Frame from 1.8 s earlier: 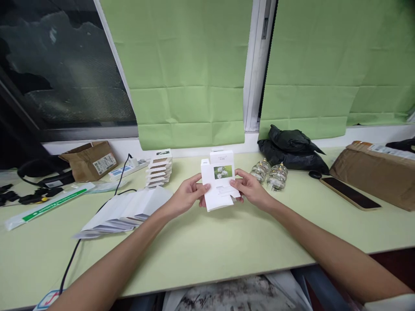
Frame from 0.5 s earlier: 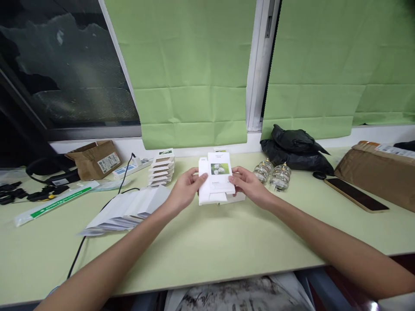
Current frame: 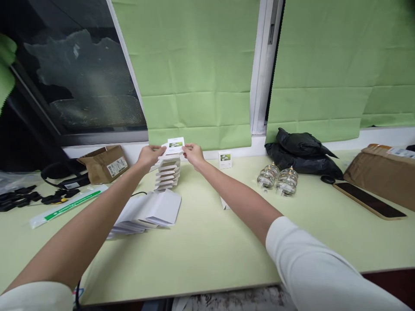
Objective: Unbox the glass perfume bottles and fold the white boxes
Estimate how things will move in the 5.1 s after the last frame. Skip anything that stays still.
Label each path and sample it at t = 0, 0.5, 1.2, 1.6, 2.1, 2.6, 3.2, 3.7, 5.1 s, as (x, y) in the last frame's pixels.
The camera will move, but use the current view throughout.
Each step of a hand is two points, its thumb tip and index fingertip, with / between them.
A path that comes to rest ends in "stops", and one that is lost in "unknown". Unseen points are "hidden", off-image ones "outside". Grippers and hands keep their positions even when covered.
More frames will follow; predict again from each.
white perfume carton with green flower picture: (174, 147) (174, 157) (176, 154) stops
plain white cardboard insert: (224, 204) (224, 204) (224, 204) (238, 195) (244, 215) (225, 198) (222, 195) (222, 190) (226, 192)
round glass perfume bottle: hidden hidden hidden hidden (233, 196) (243, 186) (256, 194) (261, 192) (261, 192)
left hand: (170, 148)/(163, 150) (169, 157)/(162, 158) (161, 142)/(157, 140) (236, 202)/(227, 187) (232, 225)/(241, 213) (217, 197)/(220, 187) (219, 201)/(220, 192) (213, 187)/(217, 186) (216, 193)/(220, 187)

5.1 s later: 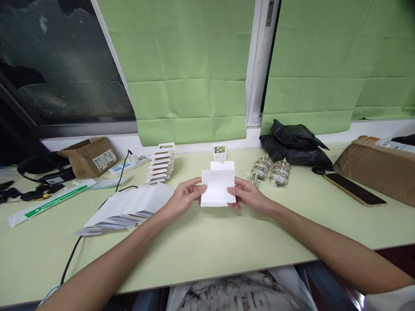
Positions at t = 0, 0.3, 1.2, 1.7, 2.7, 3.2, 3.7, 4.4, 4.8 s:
plain white cardboard insert: (218, 186) (218, 187) (215, 193) (165, 201) (158, 198) (153, 198) (152, 201) stops
round glass perfume bottle: (254, 182) (254, 182) (254, 182) (254, 182) (254, 182) (254, 182) (254, 182) (227, 198) (224, 199)
small clear bottle cap: hidden hidden (255, 176) (255, 176) (255, 176) (255, 176) (245, 180) (229, 185) (228, 186)
left hand: (209, 187)/(213, 181) (207, 185)/(213, 182) (206, 186)/(202, 176) (162, 194)/(162, 183) (172, 213)/(176, 211) (165, 209)/(171, 206) (214, 206)/(218, 197) (232, 203)/(228, 191) (233, 204)/(228, 201)
right hand: (228, 190)/(224, 190) (228, 190)/(222, 188) (224, 193)/(223, 190) (222, 196)/(220, 192) (222, 198)/(220, 197) (222, 198)/(220, 197) (242, 173)/(244, 166) (229, 188)/(226, 188) (226, 193)/(227, 192)

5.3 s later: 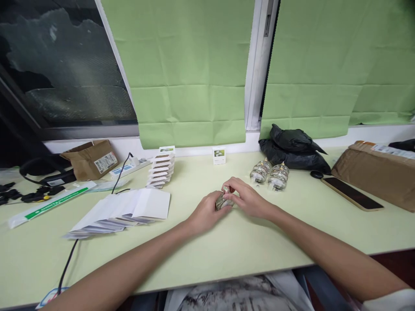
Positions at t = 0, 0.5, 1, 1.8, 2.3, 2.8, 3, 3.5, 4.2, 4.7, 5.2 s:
round glass perfume bottle: (223, 201) (223, 201) (224, 201) (222, 200) (219, 199) (220, 199) (221, 199) (218, 197) (214, 192) (213, 189) (222, 195)
small clear bottle cap: (226, 189) (227, 188) (226, 188) (237, 192) hidden hidden hidden hidden (238, 193) stops
tiny metal spray nozzle: hidden hidden hidden hidden hidden hidden hidden (227, 188) (245, 189) (244, 194) (245, 195)
left hand: (231, 206)/(227, 205) (229, 206)/(227, 205) (230, 206)/(226, 205) (226, 205)/(224, 205) (224, 202)/(224, 198) (221, 195)/(222, 188) (221, 193)/(224, 190) (219, 191)/(222, 187) (214, 189)/(214, 182) (214, 189)/(212, 183) (226, 199)/(226, 190)
right hand: (227, 195)/(226, 194) (229, 193)/(227, 194) (230, 191)/(226, 192) (238, 195)/(230, 189) (229, 192)/(223, 192) (232, 192)/(225, 192) (233, 192)/(228, 194) (231, 192)/(229, 194) (249, 190)/(247, 190) (247, 196)/(243, 193) (230, 196)/(226, 189)

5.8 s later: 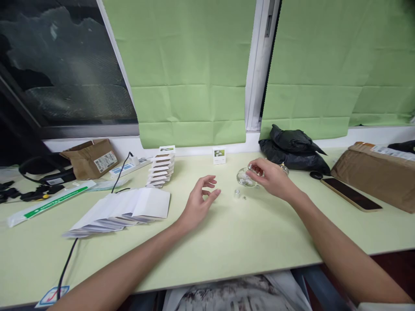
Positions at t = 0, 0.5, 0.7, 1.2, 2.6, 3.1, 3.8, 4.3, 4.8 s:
round glass perfume bottle: (246, 177) (252, 183) (254, 183) (254, 181) hidden (256, 180) stops
small clear bottle cap: (237, 194) (237, 194) (237, 194) (237, 194) (243, 194) (246, 190) hidden hidden hidden
white perfume carton with green flower picture: (219, 156) (219, 156) (219, 156) (219, 156) (219, 156) (219, 156) (219, 156) (219, 155) (226, 168)
left hand: (218, 190)/(216, 178) (213, 187)/(212, 178) (213, 188)/(213, 179) (214, 189)/(215, 181) (215, 193)/(217, 186) (216, 194)/(218, 187) (219, 184)/(215, 178) (221, 155)/(211, 147) (223, 175)/(220, 172)
right hand: (248, 173)/(249, 171) (252, 178)/(256, 179) (254, 177)/(257, 179) (255, 176)/(256, 176) (245, 191)/(245, 187) (250, 190)/(255, 194) (254, 190)/(255, 193) (250, 196)/(252, 197) (239, 183)/(241, 189)

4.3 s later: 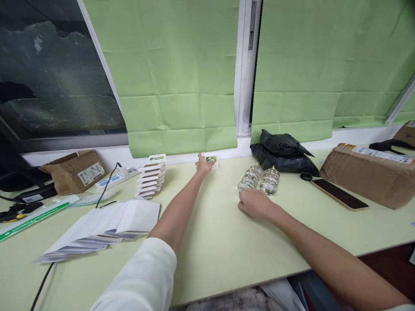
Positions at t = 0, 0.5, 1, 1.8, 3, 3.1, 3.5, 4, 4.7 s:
white perfume carton with green flower picture: (211, 162) (215, 176) (209, 208) (207, 210) (200, 205) (201, 204) (204, 207) (204, 206) (197, 205)
left hand: (213, 162)/(203, 154) (215, 182)/(212, 180) (216, 221)/(212, 201) (221, 228)/(215, 198) (214, 217)/(205, 193) (215, 219)/(206, 193) (216, 223)/(207, 195) (216, 222)/(208, 195) (207, 218)/(203, 193)
right hand: (243, 202)/(245, 204) (231, 190)/(233, 197) (219, 201)/(216, 207) (219, 207)/(216, 207) (221, 205)/(222, 213) (218, 206)/(219, 208) (220, 206)/(219, 205) (219, 202)/(221, 205) (225, 197)/(228, 192)

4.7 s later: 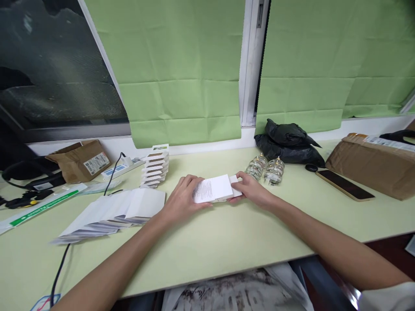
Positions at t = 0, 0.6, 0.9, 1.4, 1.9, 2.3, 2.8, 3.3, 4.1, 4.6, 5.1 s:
white perfume carton with green flower picture: (202, 192) (195, 199) (188, 192) (193, 178) (200, 183) (203, 177) (207, 180) (203, 177) (206, 180) (206, 182) (208, 183)
plain white cardboard insert: (221, 187) (222, 199) (224, 200) (225, 202) (225, 208) stops
left hand: (211, 205)/(207, 182) (199, 214)/(200, 193) (191, 204)/(190, 184) (192, 171)/(196, 173) (201, 178)/(208, 177) (203, 183)/(206, 170) (208, 190)/(211, 175) (203, 184)/(205, 169) (206, 188)/(209, 172) (205, 192)/(209, 174) (206, 193)/(212, 175)
right hand: (229, 186)/(232, 181) (232, 198)/(231, 192) (236, 199)/(233, 193) (240, 189)/(237, 195) (221, 193)/(222, 183) (226, 185)/(222, 179) (229, 193)/(222, 181) (228, 182)/(224, 180) (224, 188)/(230, 187) (222, 198)/(225, 185) (223, 208)/(216, 193)

